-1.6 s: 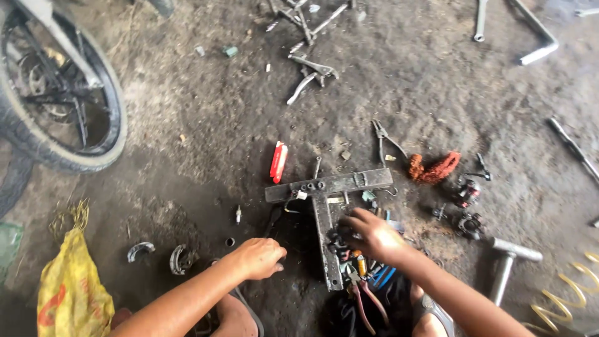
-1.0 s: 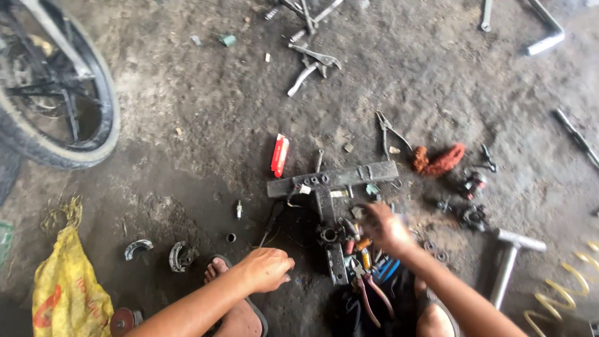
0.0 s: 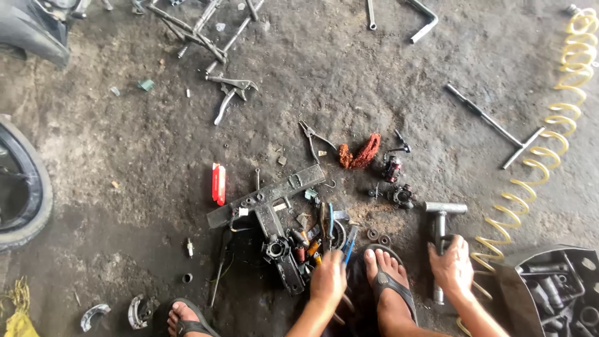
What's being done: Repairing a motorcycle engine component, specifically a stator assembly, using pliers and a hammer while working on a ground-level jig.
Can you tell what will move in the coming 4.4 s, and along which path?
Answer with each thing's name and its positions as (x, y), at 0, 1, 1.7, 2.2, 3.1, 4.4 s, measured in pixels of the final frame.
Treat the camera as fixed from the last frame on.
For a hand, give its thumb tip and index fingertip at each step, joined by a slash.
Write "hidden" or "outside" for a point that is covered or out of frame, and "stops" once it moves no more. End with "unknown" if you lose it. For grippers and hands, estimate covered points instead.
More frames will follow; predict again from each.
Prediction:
small dark bolt: hidden hidden (342, 250) (295, 239) (232, 178) (232, 178)
left hand: (344, 264)/(340, 253) (336, 265)/(330, 265) (335, 266)/(339, 240) (280, 239)/(280, 224) (269, 225)/(262, 227) unknown

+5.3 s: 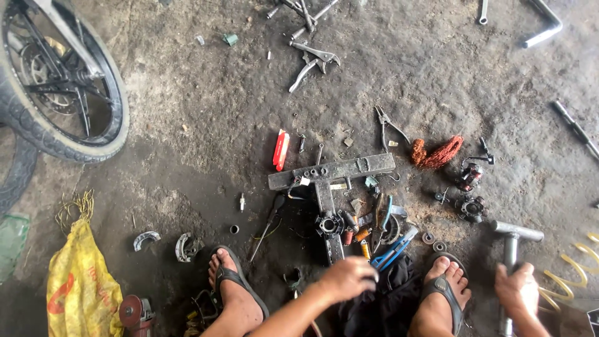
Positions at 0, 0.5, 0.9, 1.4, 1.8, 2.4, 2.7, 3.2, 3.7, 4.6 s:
T-shaped steel hammer: (511, 255) (458, 237) (404, 254) (369, 242) (355, 239) (359, 241) (359, 240) (367, 241) (359, 231) (375, 234)
short metal punch: (373, 279) (318, 212) (324, 217) (330, 222) hidden hidden hidden (327, 221) (321, 217) (326, 225)
left hand: (374, 289)/(374, 280) (321, 216)/(321, 210) (324, 220)/(323, 213) (331, 225)/(328, 216) (328, 225)/(327, 215) (330, 228)/(326, 220) (330, 228)/(327, 217) (330, 224)/(328, 217) (324, 220)/(322, 214) (326, 228)/(326, 220)
right hand: (499, 265)/(522, 272) (453, 265)/(453, 250) (404, 275)/(404, 257) (375, 266)/(378, 251) (364, 261)/(370, 248) (362, 260)/(370, 248) (367, 264)/(373, 252) (373, 261)/(379, 249) (352, 245)/(356, 241) (371, 252)/(372, 242)

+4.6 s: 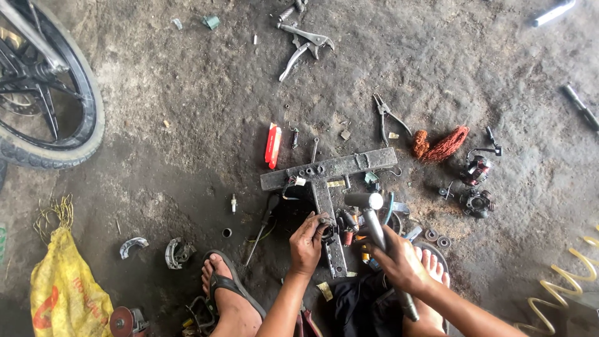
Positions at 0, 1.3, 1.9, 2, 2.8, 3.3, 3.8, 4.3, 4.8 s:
T-shaped steel hammer: (376, 229) (358, 248) (365, 254) (376, 260) (369, 244) (381, 244) (353, 245) (347, 238) (351, 237)
right hand: (371, 248)/(373, 237) (365, 269)/(369, 251) (366, 271)/(370, 257) (369, 271)/(373, 260) (373, 263)/(378, 251) (379, 261)/(383, 252) (363, 262)/(368, 247) (359, 257)/(367, 244) (363, 255)/(368, 243)

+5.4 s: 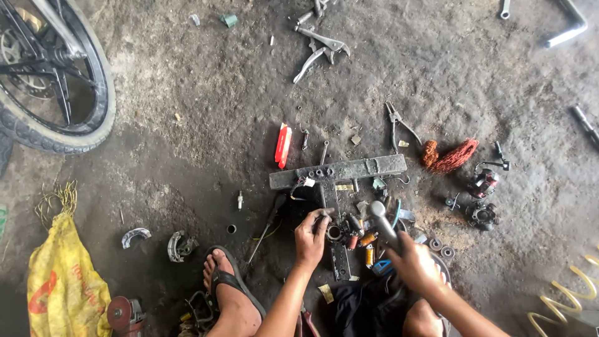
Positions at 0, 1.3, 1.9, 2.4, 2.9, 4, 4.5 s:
T-shaped steel hammer: (387, 230) (472, 258) stops
dark round stator: (335, 232) (356, 227) (380, 231) (391, 241) (396, 238) (393, 234) (404, 257)
short metal punch: (323, 216) (329, 213) (349, 225) (354, 230) (355, 234) (355, 227) (345, 222)
left hand: (326, 217)/(328, 211) (347, 213)/(340, 209) (363, 229)/(367, 226) (366, 237)/(371, 235) (371, 243)/(373, 242) (369, 234)/(365, 241) (361, 230)/(359, 234)
right hand: (388, 250)/(397, 242) (362, 231)/(364, 218) (385, 242)/(382, 227) (392, 245)/(387, 228) (396, 240)/(379, 221) (386, 245)/(392, 229) (408, 239)/(389, 261)

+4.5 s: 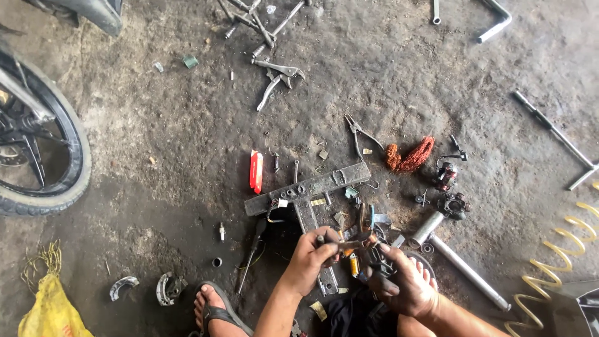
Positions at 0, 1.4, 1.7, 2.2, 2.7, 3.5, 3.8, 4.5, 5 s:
T-shaped steel hammer: (452, 256) (452, 256) (452, 256) (452, 256) (452, 256) (452, 256) (452, 256) (448, 254) (395, 250)
dark round stator: (379, 267) (369, 251) (364, 250) (356, 251) (322, 245) (318, 248) (315, 245) (316, 246) (328, 250)
short metal punch: (320, 241) (314, 253) (313, 249) (313, 249) (292, 221) (306, 236) (306, 236) (310, 239) (329, 240)
left hand: (335, 246)/(335, 250) (346, 255)/(348, 251) (341, 253)/(341, 252) (344, 250)/(341, 253) (294, 225)/(303, 223) (313, 235)/(309, 227) (312, 235)/(308, 228) (315, 233)/(311, 231) (332, 240)/(326, 234)
right hand: (385, 248)/(371, 273) (368, 279)/(365, 251) (361, 283)/(358, 250) (355, 284)/(355, 251) (319, 266)/(325, 252) (334, 274)/(327, 262) (378, 256)/(373, 243) (442, 257)/(451, 242) (392, 256)/(395, 250)

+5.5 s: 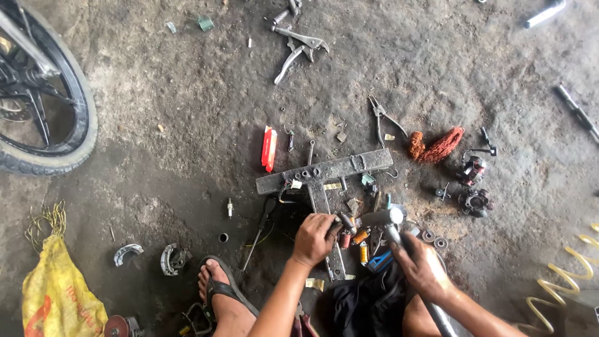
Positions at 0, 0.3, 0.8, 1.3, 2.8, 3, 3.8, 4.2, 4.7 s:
T-shaped steel hammer: (399, 242) (401, 241) (392, 245) (389, 238) (390, 211) (392, 202) (330, 165) (334, 161) (346, 185)
dark round stator: (333, 231) (334, 232) (332, 234) (300, 194) (309, 178) (308, 177) hidden hidden hidden
short metal punch: (335, 225) (337, 229) (333, 230) (320, 194) (311, 164) (311, 165) (310, 167) hidden hidden
left hand: (340, 226)/(334, 217) (340, 233)/(337, 223) (334, 229)/(332, 222) (326, 191)/(320, 185) (312, 163)/(314, 158) (314, 164)/(313, 158) (318, 171)/(315, 163) (320, 175)/(318, 168) (321, 180)/(322, 172)
right hand: (393, 246)/(398, 242) (397, 245)/(401, 242) (386, 252)/(392, 246) (386, 247)/(390, 238) (386, 218)/(390, 212) (390, 212)/(394, 207) (334, 182)/(345, 176) (337, 176)/(345, 175) (346, 198)/(352, 190)

